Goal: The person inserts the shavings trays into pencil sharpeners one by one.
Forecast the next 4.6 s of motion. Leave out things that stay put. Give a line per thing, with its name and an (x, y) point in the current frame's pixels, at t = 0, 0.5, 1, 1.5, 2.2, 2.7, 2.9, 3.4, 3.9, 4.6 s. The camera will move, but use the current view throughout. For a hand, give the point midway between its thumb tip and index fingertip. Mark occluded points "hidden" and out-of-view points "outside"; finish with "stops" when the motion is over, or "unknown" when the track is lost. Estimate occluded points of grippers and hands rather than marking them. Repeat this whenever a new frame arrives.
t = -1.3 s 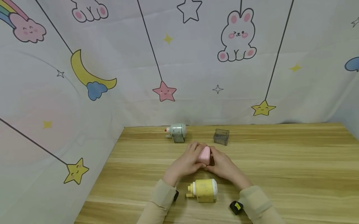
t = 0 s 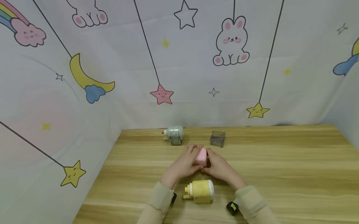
left hand: (199, 154) (200, 153) (198, 150) (192, 143) (178, 136) (174, 136) (174, 135) (175, 133) stops
right hand: (198, 158) (198, 157) (204, 155) (208, 150) (212, 146) (215, 142) (215, 141) (215, 138) stops

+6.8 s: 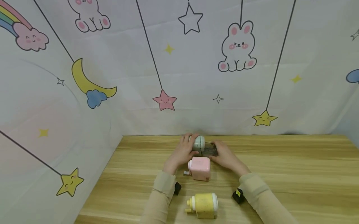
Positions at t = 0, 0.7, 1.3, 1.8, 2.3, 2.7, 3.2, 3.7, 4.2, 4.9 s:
right hand: (206, 148) (205, 148) (203, 148) (201, 147) (202, 147) (201, 147) (199, 147) stops

